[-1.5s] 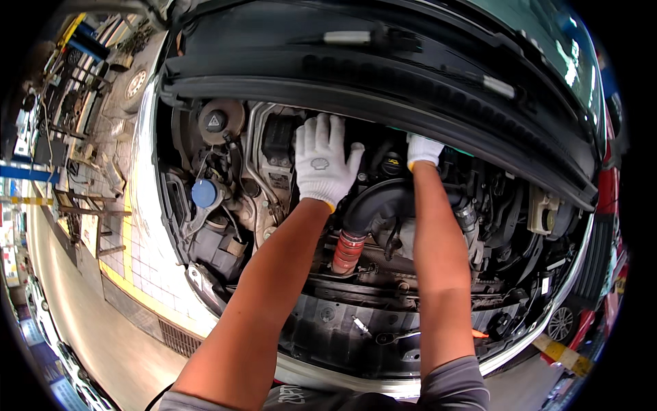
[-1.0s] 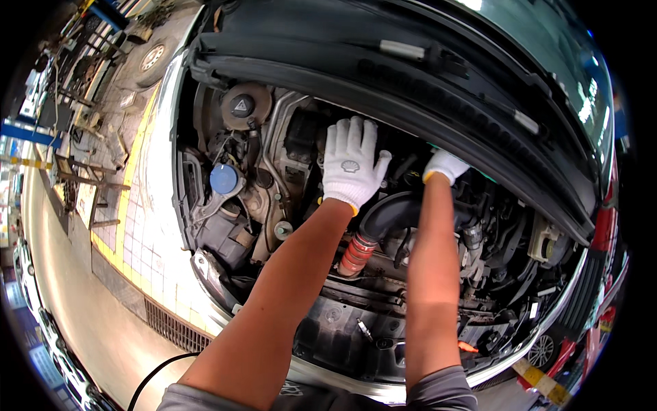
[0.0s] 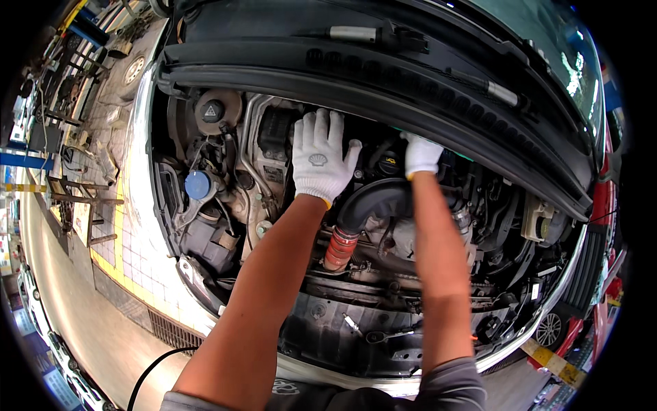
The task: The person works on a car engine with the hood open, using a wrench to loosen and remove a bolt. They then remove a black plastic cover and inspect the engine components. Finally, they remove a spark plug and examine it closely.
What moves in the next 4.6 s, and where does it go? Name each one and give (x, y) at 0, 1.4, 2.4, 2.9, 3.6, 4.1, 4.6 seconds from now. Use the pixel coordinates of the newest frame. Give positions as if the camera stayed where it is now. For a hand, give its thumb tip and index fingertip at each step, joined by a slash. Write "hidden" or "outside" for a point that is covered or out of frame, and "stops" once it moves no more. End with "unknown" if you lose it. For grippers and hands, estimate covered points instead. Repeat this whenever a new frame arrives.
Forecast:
ratchet wrench with black handle: (413, 332) (403, 332) (420, 184) (398, 173) (416, 177) (421, 174) (409, 182)
right hand: (406, 126)/(411, 122) (405, 321)/(400, 310) (430, 126)/(418, 147) (423, 125)/(413, 131) (417, 146)/(421, 145) (418, 151)/(422, 140) (414, 138)/(411, 138)

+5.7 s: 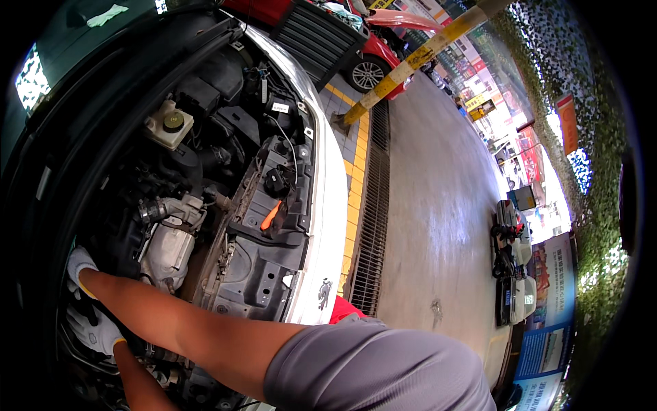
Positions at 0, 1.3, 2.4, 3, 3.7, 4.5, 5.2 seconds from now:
ratchet wrench with black handle: (82, 300) (98, 287) (107, 249) (102, 276) (71, 295) (102, 248) (73, 286)
left hand: (88, 303)/(70, 303) (81, 309)/(64, 315) stops
right hand: (68, 245)/(69, 253) (67, 257)/(68, 268) (70, 250)/(81, 260) (64, 254)/(70, 266) (62, 249)/(62, 270) (64, 248)/(75, 255) (59, 242)/(60, 257)

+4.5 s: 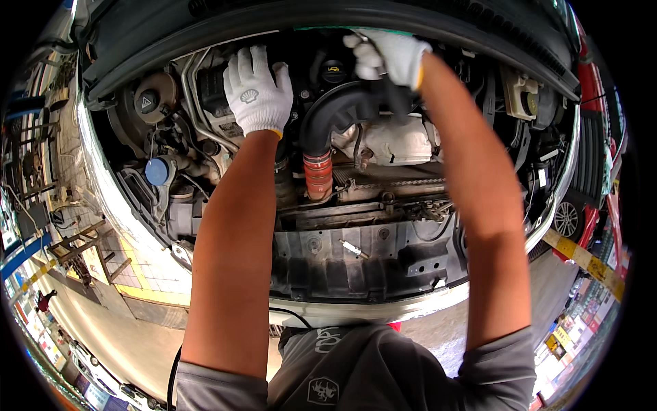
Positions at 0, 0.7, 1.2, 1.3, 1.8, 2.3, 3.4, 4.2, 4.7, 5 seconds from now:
ratchet wrench with black handle: (386, 76) (306, 47) (312, 46) (356, 75) (370, 73) (381, 75) (330, 54) (408, 77) (407, 82) (298, 54)
right hand: (350, 22)/(352, 40) (353, 12)/(335, 19) (358, 12)/(341, 17) (351, 16)/(345, 30) (356, 21)/(354, 34) (364, 49)/(367, 54) (348, 22)/(338, 26) (369, 42)/(378, 52) (364, 49)/(370, 56) (339, 23)/(329, 28)

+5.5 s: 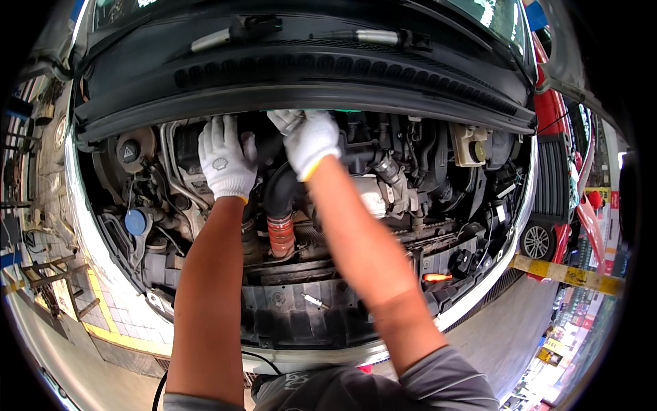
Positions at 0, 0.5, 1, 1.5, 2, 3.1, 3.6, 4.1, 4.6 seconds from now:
ratchet wrench with black handle: (281, 136) (302, 151) (337, 158) (336, 154) (326, 142) (329, 150) (324, 151) (318, 152) (313, 153)
left hand: (247, 136)/(229, 112) (248, 134)/(231, 113) (250, 133)/(232, 113) (240, 133)/(226, 113) (244, 131)/(228, 110) (242, 129)/(227, 109) (241, 130)/(226, 110) (249, 133)/(231, 113) (265, 134)/(259, 114)
right hand: (306, 100)/(300, 99) (300, 98)/(296, 108) (307, 119)/(312, 127) (304, 130)/(307, 128) (312, 142)/(319, 132) (324, 107)/(324, 94) (309, 108)/(306, 94) (324, 121)/(326, 114) (314, 122)/(316, 125)

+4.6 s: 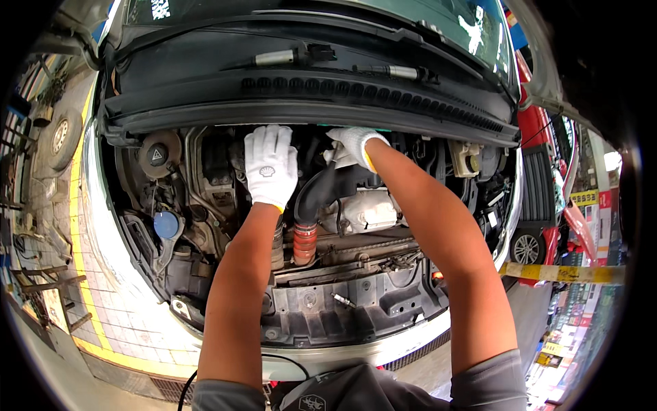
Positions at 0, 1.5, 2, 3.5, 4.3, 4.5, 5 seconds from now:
ratchet wrench with black handle: (331, 167) (373, 151) (379, 164) (367, 163) (388, 292) (386, 291) (395, 286)
left hand: (295, 148)/(291, 130) (350, 135)/(344, 122) (344, 138)/(341, 127) (332, 134)/(324, 126) (332, 136)/(331, 127) (338, 134)/(326, 120) (329, 129)/(317, 123)
right hand: (333, 140)/(333, 143) (356, 132)/(361, 126) (353, 128)/(355, 140) (335, 122)/(333, 139) (368, 301)/(370, 292) (371, 304)/(369, 289) (458, 84)/(463, 78)

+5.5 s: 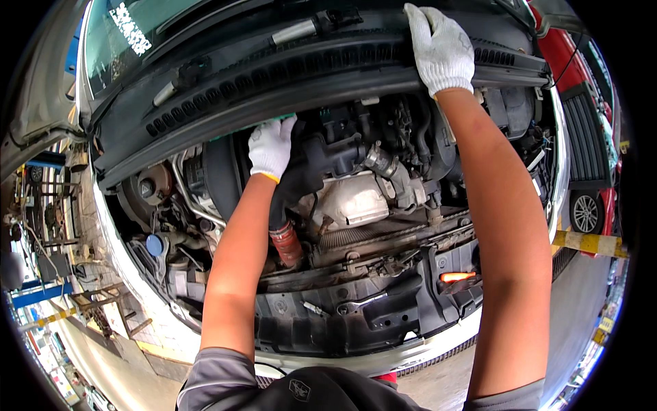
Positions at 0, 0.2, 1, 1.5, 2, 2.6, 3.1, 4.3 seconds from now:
left hand: (292, 118)/(282, 118) (287, 111)/(270, 109) (294, 113)/(280, 107) (293, 110)/(279, 108) (290, 112)/(279, 109) (301, 114)/(292, 108) (296, 111)/(287, 118) (240, 172)/(219, 153)
right hand: (409, 8)/(417, 15) (406, 5)/(408, 14) (414, 7)/(421, 17) (417, 6)/(423, 17) (410, 3)/(416, 11) outside/(445, 8) (419, 9)/(426, 8) (348, 120)/(348, 103)

